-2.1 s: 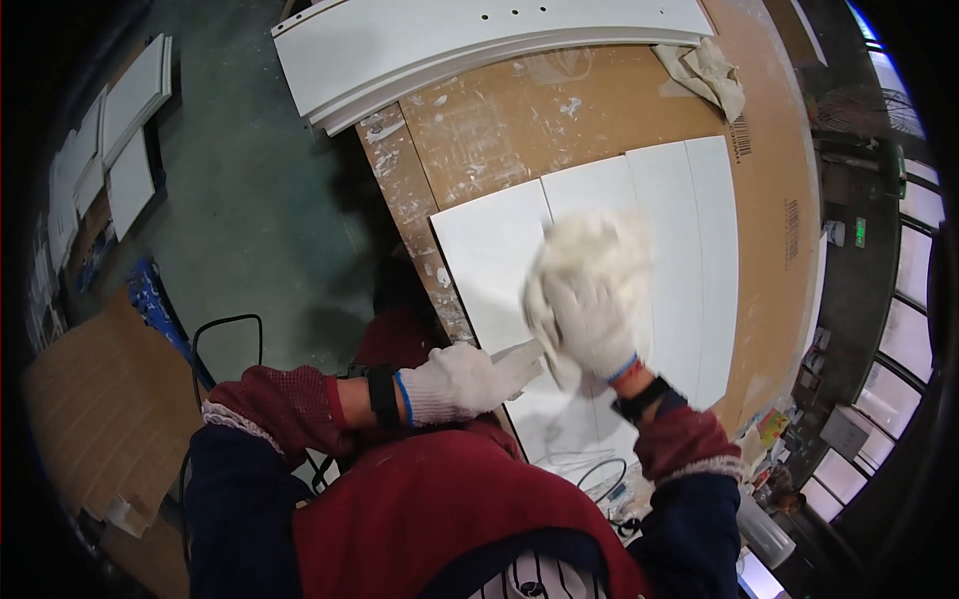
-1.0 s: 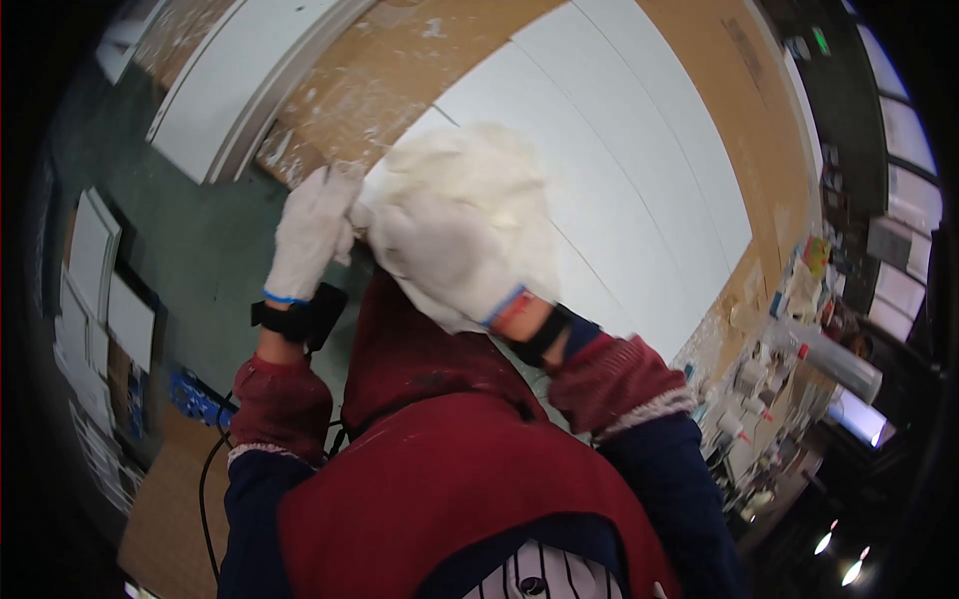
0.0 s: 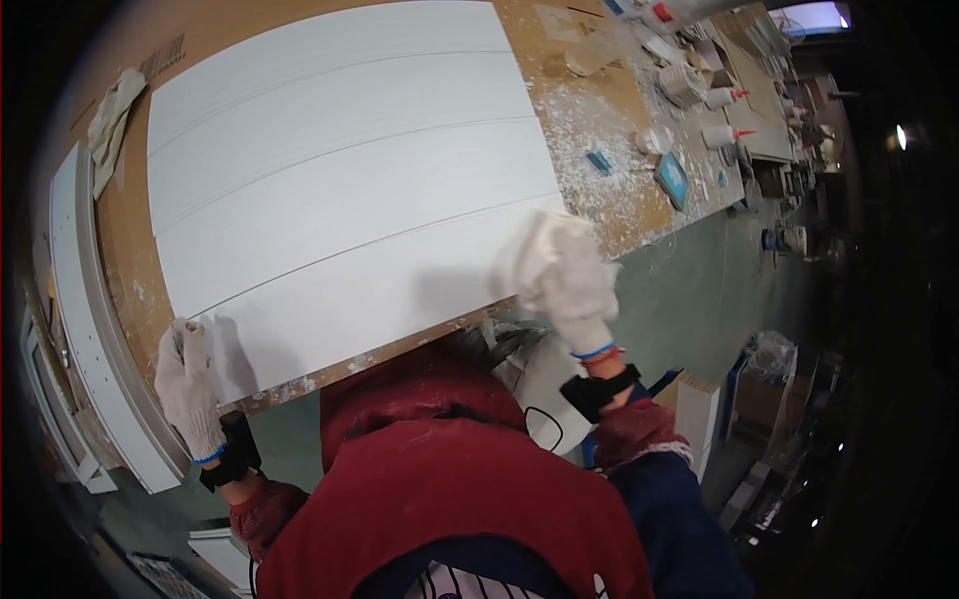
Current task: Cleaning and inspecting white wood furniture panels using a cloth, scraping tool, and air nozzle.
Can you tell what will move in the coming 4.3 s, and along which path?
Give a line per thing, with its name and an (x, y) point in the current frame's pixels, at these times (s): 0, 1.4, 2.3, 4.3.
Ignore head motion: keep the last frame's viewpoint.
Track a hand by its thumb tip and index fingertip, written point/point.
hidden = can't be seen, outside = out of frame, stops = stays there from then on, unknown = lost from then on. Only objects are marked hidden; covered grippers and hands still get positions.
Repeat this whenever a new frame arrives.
cream wiping cloth: (551, 255) (703, 219) (720, 173) (720, 173)
small blue scraping tool: (598, 160) (598, 160) (598, 160) (656, 143)
small metal blade: (186, 325) (278, 271) (446, 232) (442, 245)
left hand: (193, 325)/(192, 325) (303, 269)/(260, 254) (470, 234)/(445, 213) (453, 253)/(438, 214)
right hand: (540, 270)/(552, 236) (751, 225)/(747, 211) (664, 175)/(670, 163) (657, 142)/(664, 119)

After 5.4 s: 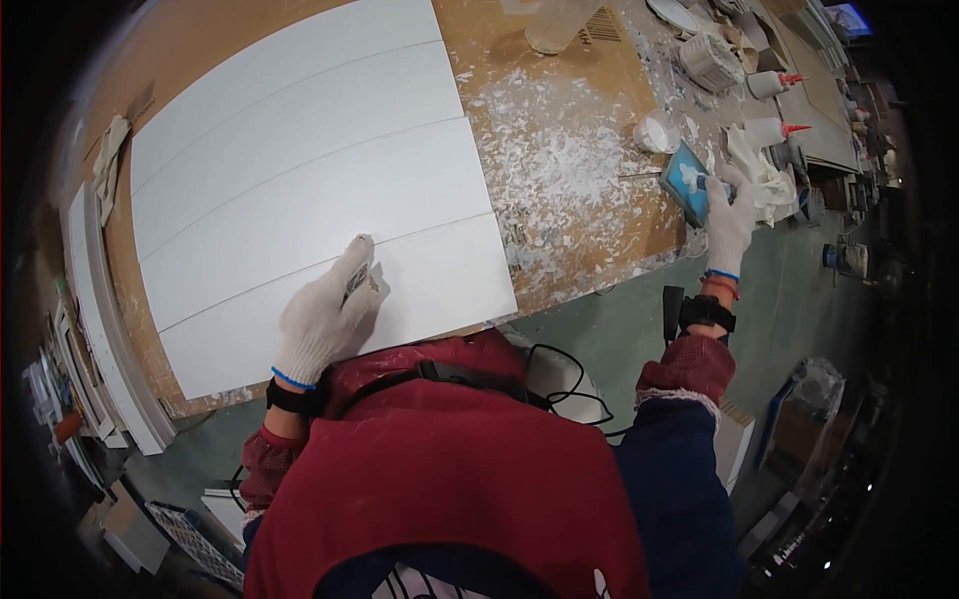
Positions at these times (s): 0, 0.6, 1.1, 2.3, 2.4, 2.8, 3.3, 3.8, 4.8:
small blue scraping tool: (725, 190) (547, 323) (551, 309) (528, 193) (529, 183) (513, 136) (484, 94) (499, 87) (470, 35)
small metal blade: (360, 277) (382, 277) (382, 278) hidden hidden (357, 271) (340, 274) (339, 272) (213, 249)
left hand: (368, 287)/(360, 242) (389, 297)/(370, 229) (389, 292)/(369, 231) (473, 349)/(493, 315) (476, 346)/(489, 316) (364, 275)/(356, 235) (351, 279)/(341, 242) (351, 274)/(342, 241) (219, 248)/(192, 222)
right hand: (711, 180)/(722, 174) (540, 326)/(554, 303) (541, 308)/(557, 285) (520, 194)/(530, 165) (523, 181)/(533, 152) (510, 133)/(520, 109) (469, 96)/(481, 81) (482, 91)/(494, 73) (463, 26)/(474, 17)

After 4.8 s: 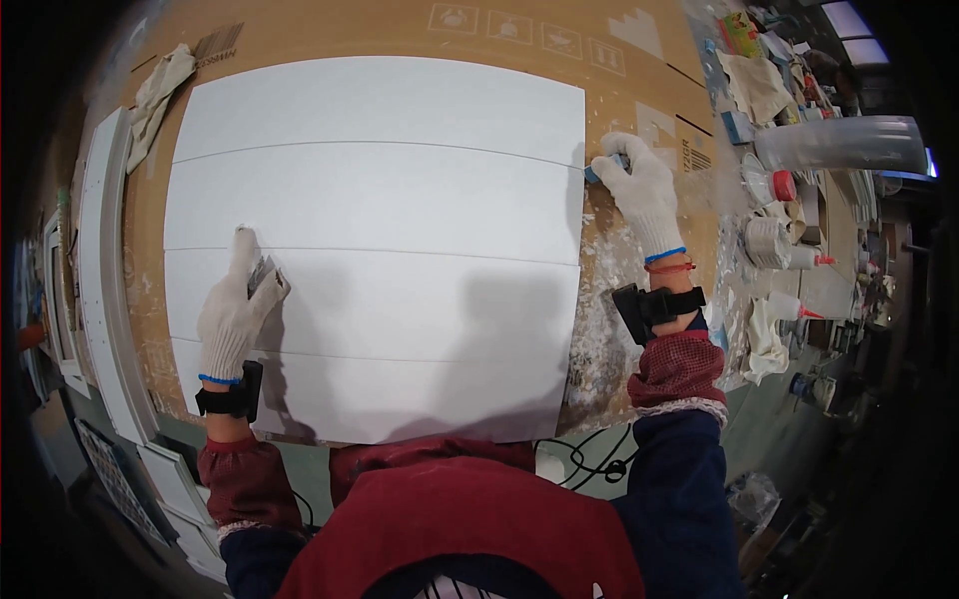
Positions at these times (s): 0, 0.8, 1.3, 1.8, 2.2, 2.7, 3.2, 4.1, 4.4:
small blue scraping tool: (604, 169) (593, 126) (497, 135) (194, 213) (165, 234) (159, 240) (160, 247) (156, 238) (158, 326)
small metal blade: (261, 274) (254, 288) (289, 304) (271, 409) (252, 421) (249, 422) (246, 420) stops
left hand: (270, 279)/(241, 231) (269, 290)/(234, 242) (295, 319)/(264, 278) (274, 417)/(254, 377) (261, 430)/(238, 383) (257, 425)/(235, 382) (252, 423)/(234, 382) (248, 420)/(240, 379) (242, 417)/(231, 381)
right hand: (603, 158)/(612, 147) (593, 116)/(603, 105) (499, 134)/(495, 108) (192, 216)/(186, 194) (171, 240)/(152, 228) (171, 240)/(147, 245) (168, 241)/(147, 252) (168, 243)/(153, 252) (164, 322)/(148, 325)

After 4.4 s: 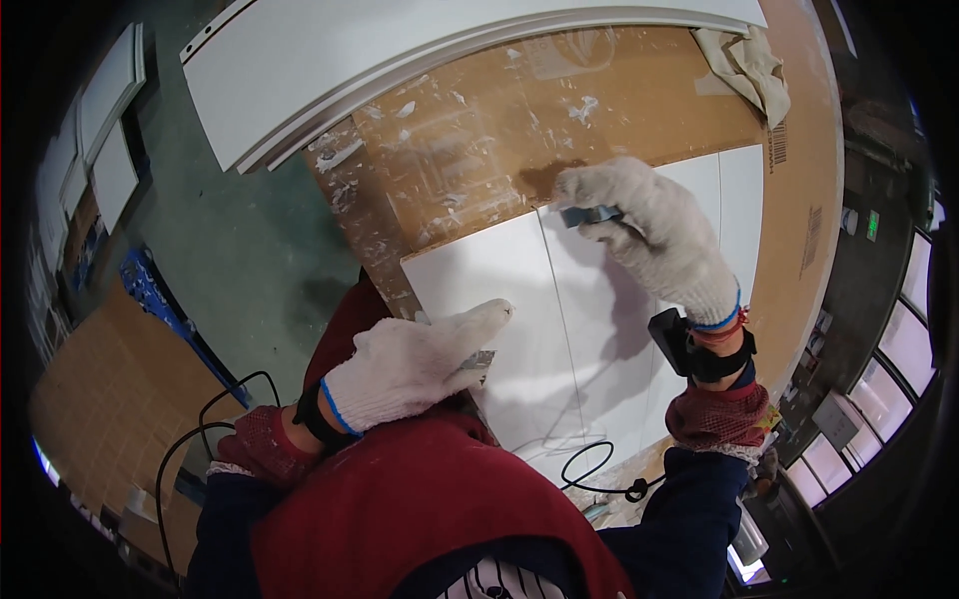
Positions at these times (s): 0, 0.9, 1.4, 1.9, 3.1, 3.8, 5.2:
small blue scraping tool: (587, 216) (546, 219) (508, 240) hidden (642, 212) (746, 154) (782, 158)
small metal blade: (478, 361) (482, 362) (489, 360) (489, 363) (529, 360) (520, 366) (512, 367)
left hand: (483, 368)/(499, 312) (487, 368)/(502, 310) (492, 360)/(508, 307) (488, 371)/(490, 336) (534, 368)/(547, 317) (511, 378)/(541, 318) (504, 379)/(528, 328)
right hand: (592, 223)/(581, 185) (568, 222)/(535, 190) (532, 245)/(502, 216) (403, 296)/(363, 252) (616, 223)/(626, 180) (730, 162)/(742, 133) (782, 149)/(786, 139)

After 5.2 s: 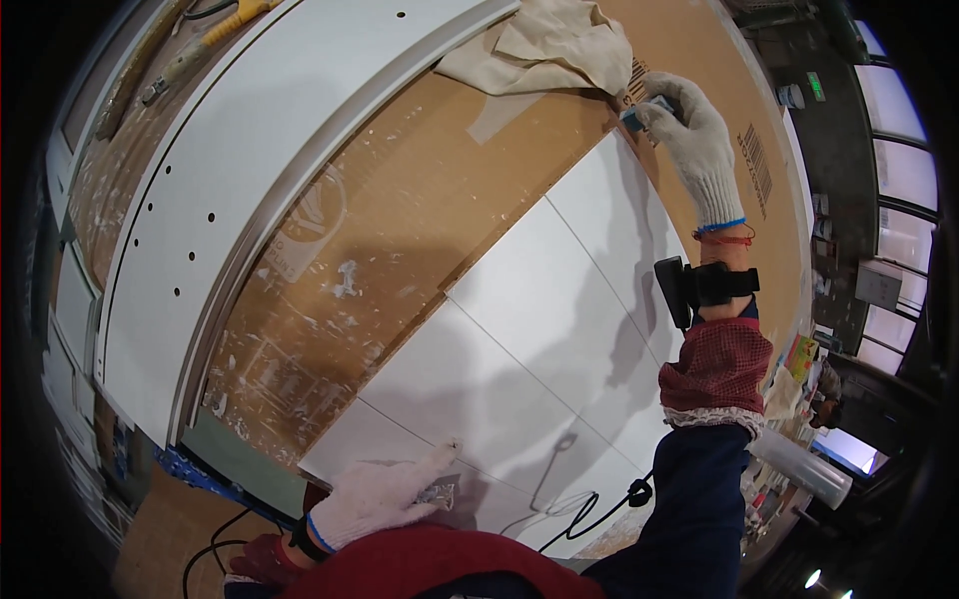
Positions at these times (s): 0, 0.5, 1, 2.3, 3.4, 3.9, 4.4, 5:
small blue scraping tool: (643, 115) (707, 257) (629, 534) (629, 523) stops
small metal blade: (439, 491) (427, 484) (390, 500) hidden hidden hidden hidden hidden
white wood panel: (427, 487) (427, 487) (427, 487) (470, 421) (473, 496) (463, 496) (473, 510) (486, 510)
left hand: (434, 504)/(443, 451) (437, 496)/(444, 438) (400, 516)/(405, 469) (287, 404)/(256, 355) (259, 441)/(267, 431) (239, 431)/(253, 417) (276, 447)/(274, 453) (269, 427)/(260, 417)
right hand: (638, 103)/(641, 84) (702, 270)/(714, 260) (621, 534)/(632, 520) (609, 530)/(614, 522) (559, 540)/(572, 529) (556, 530)/(581, 523) (572, 545)/(576, 526) (572, 553)/(569, 531)

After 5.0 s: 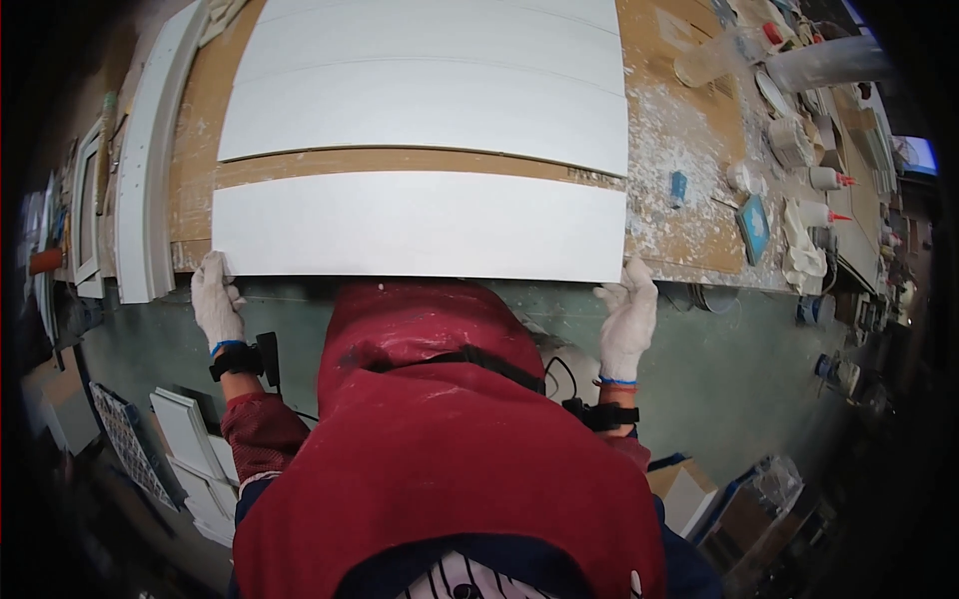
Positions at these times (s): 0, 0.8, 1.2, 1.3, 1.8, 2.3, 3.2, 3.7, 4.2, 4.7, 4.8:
white wood panel: (420, 225) (368, 214) (375, 217) (363, 213) stops
white wood panel: (424, 105) (424, 105) (424, 105) (424, 105) (399, 111) (383, 86) (366, 120) stops
white wood panel: (427, 34) (427, 34) (427, 34) (427, 34) (427, 34) (427, 34) (404, 37) (393, 49) (393, 63) stops
left hand: (215, 250)/(217, 259) (189, 188)/(191, 210) (231, 174)/(229, 208) (201, 160)/(206, 190) (244, 128)/(228, 150) (231, 55)/(223, 104) (246, 49)/(235, 82) (264, 15)/(240, 45) (284, 7)/(265, 31) (251, 5)/(245, 12) outside/(244, 6)
right hand: (653, 284)/(634, 262) (667, 178)/(660, 173) (635, 184)/(637, 175) (645, 183)/(653, 170) (645, 159)/(642, 171) (677, 90)/(670, 97) (638, 87)/(650, 96) (648, 41)/(649, 55) (617, 23)/(638, 37) (653, 28)/(654, 21) (660, 17)/(659, 19)

